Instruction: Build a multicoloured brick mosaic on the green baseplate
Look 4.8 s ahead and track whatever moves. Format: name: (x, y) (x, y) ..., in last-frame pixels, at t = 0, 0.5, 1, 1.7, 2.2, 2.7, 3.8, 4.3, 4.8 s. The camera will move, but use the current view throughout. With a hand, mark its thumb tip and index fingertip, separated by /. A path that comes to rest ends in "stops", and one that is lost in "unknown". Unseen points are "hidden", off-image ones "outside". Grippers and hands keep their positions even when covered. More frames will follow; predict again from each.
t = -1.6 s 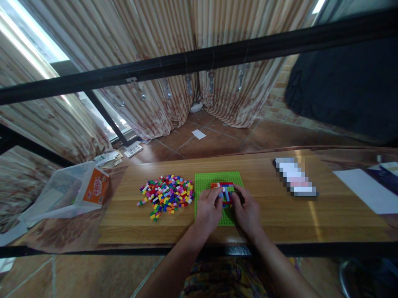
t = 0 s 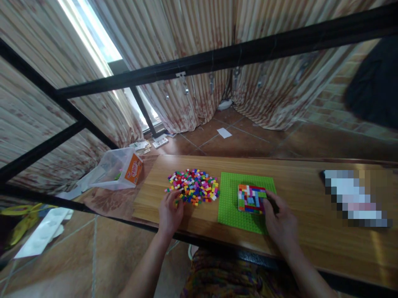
small light blue brick: hidden hidden hidden (246, 199) (250, 201) (280, 199) (273, 198) stops
left hand: (180, 199)/(182, 193) (189, 200)/(191, 194) (189, 196)/(191, 193) (247, 201)/(250, 198) (237, 204)/(242, 193) (254, 204)/(260, 194) (251, 199)/(259, 192) (256, 203)/(259, 206) (238, 212)/(243, 209)
right hand: (265, 200)/(264, 192) (265, 201)/(264, 192) (265, 199)/(264, 190) (265, 199)/(263, 190) (252, 205)/(249, 196) (281, 202)/(279, 199) (276, 201)/(273, 199) stops

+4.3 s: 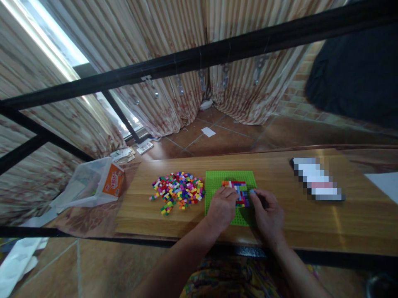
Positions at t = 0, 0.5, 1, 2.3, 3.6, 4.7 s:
left hand: (237, 198)/(241, 201) (222, 210)/(226, 206) (168, 203)/(166, 196) (161, 190)/(161, 191) (242, 193)/(246, 195) (243, 198)/(249, 189)

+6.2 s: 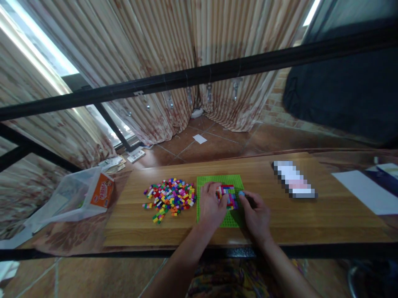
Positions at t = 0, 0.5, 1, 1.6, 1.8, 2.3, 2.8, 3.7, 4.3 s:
left hand: (225, 195)/(223, 186) (201, 220)/(205, 224) (158, 221)/(162, 230) (150, 215)/(154, 215) stops
right hand: (242, 196)/(241, 193) (204, 230)/(202, 221) (183, 217)/(178, 217) (178, 210)/(176, 212) (168, 208)/(165, 209) (169, 205)/(167, 207) (178, 208)/(175, 208) (186, 198)/(183, 198) (192, 196)/(183, 196)

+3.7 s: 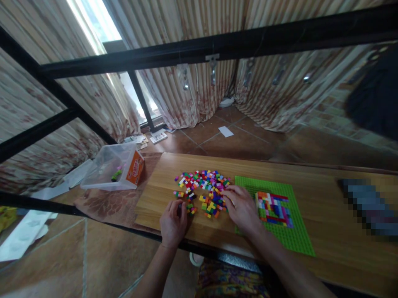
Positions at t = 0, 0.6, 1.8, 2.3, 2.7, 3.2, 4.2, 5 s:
small magenta brick: hidden hidden hidden hidden (227, 193) (220, 189) (230, 212) (233, 214)
left hand: (184, 204)/(185, 205) (185, 204)/(185, 205) (184, 204)/(185, 205) (185, 204)/(184, 205) (185, 204)/(185, 204) (185, 203)/(184, 204) (231, 212)/(225, 217) (238, 215)/(230, 221)
right hand: (225, 196)/(220, 194) (230, 195)/(218, 192) (215, 184)/(210, 185) (220, 190)/(218, 188) (220, 191)/(218, 192) (223, 190)/(219, 190) (229, 214)/(222, 213) (234, 216)/(229, 217)

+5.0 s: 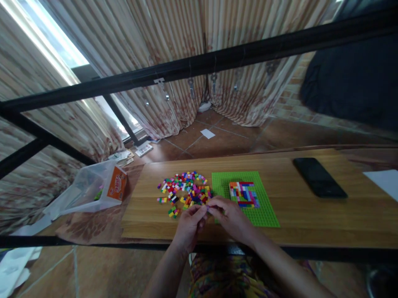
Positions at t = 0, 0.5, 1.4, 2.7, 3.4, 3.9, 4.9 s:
small magenta brick: (206, 208) (256, 193) (254, 192) (252, 186) (250, 183) hidden hidden
left hand: (209, 207)/(206, 215) (224, 211)/(222, 214) (232, 217)/(229, 218) (236, 219)/(235, 221) (239, 223)/(237, 224) (242, 223)/(240, 225) (242, 196)/(246, 194)
right hand: (208, 209)/(204, 211) (259, 193)/(255, 193) (253, 191)/(254, 190) (253, 187)/(254, 188) (250, 185)/(254, 186) (248, 183)/(252, 186) (252, 206)/(248, 203)

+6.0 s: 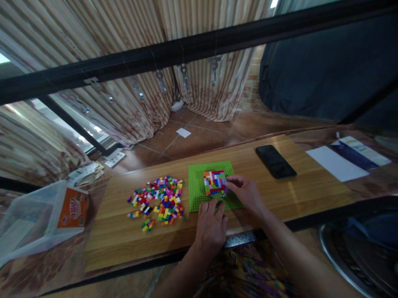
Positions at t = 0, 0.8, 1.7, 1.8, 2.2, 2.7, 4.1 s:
small purple brick: hidden hidden hidden hidden (174, 208) (174, 213) (196, 223)
left hand: (225, 217)/(227, 204) (225, 218)/(226, 205) (163, 241)/(164, 232) (155, 240)/(152, 230) (161, 225)/(157, 214) (177, 216)/(178, 214) (195, 224)/(197, 224)
right hand: (225, 182)/(224, 181) (222, 178)/(223, 179) (187, 221)/(185, 220) (183, 219)/(180, 216) (178, 208)/(178, 212) (176, 214)/(175, 216) (235, 191)/(232, 187)

